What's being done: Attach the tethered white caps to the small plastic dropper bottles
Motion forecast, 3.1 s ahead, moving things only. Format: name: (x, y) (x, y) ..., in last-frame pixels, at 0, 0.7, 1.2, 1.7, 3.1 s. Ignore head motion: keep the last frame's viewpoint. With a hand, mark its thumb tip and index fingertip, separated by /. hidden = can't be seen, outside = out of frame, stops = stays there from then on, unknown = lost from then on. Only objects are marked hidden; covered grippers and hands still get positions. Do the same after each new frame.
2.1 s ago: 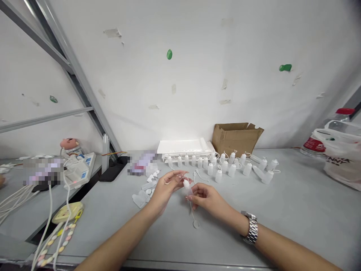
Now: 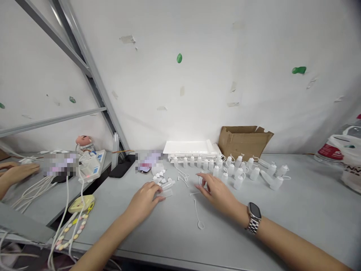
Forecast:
thin white cap tether: (183, 178) (184, 178) (189, 177) (189, 176) (194, 180)
left hand: (163, 196)/(163, 194) (190, 179)/(186, 178) (189, 173)/(187, 175) (191, 175)/(192, 177) (196, 178)/(201, 184)
right hand: (200, 186)/(196, 176) (206, 184)/(202, 177) (202, 185)/(199, 182) (200, 189)/(198, 188) (198, 184)/(199, 197)

